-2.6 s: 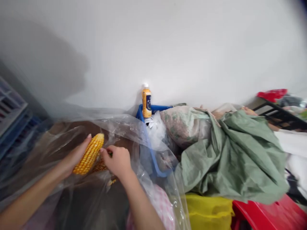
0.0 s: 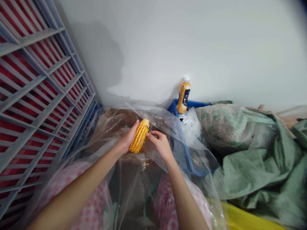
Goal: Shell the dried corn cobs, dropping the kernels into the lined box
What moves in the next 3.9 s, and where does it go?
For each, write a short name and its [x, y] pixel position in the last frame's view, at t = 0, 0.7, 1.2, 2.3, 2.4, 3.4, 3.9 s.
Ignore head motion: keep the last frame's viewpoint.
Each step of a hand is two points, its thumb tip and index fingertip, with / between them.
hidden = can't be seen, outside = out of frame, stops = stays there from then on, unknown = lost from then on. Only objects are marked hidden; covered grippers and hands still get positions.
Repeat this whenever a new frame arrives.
thin metal pick: [148, 134] [145, 132] [145, 135] [145, 137] [145, 136] [147, 142] [150, 139]
left hand: [140, 121]/[147, 130] [134, 118]/[143, 126] [136, 119]/[144, 127] [136, 118]/[144, 127] [136, 119]/[144, 128] [141, 128]/[146, 139] [144, 130]/[151, 140]
right hand: [147, 134]/[147, 136] [149, 134]/[148, 141] [149, 137]/[148, 138] [150, 137]/[146, 139] [149, 137]/[146, 139] [149, 143]/[147, 150] [152, 141]/[148, 147]

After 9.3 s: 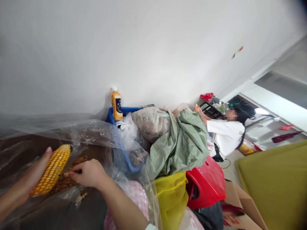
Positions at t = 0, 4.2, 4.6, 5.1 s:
thin metal pick: [63, 174] [54, 177] [50, 176] hidden
right hand: [63, 177]/[68, 175] [51, 185]/[57, 176] [47, 182]/[54, 177] [41, 183]/[49, 177]

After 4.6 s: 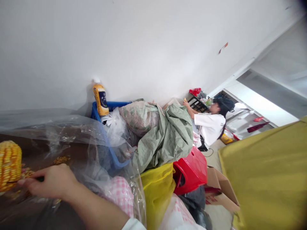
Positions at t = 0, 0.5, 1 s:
right hand: [10, 189]/[21, 182] [1, 191]/[15, 183] [46, 153]/[44, 166]

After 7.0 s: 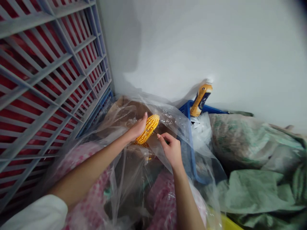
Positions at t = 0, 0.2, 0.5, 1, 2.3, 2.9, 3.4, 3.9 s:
yellow dried corn cob: [148, 129] [148, 129] [148, 128] [148, 129] [145, 122] [145, 123] [152, 132] [150, 130]
thin metal pick: [156, 134] [155, 133] [154, 132] [157, 131] [195, 139] hidden hidden hidden
right hand: [159, 135]/[159, 142] [158, 136]/[158, 142] [157, 135]/[156, 141] [159, 134]/[159, 139] [195, 142]/[190, 146] [185, 138]/[182, 144] [168, 131]/[160, 132] [162, 129]/[152, 128]

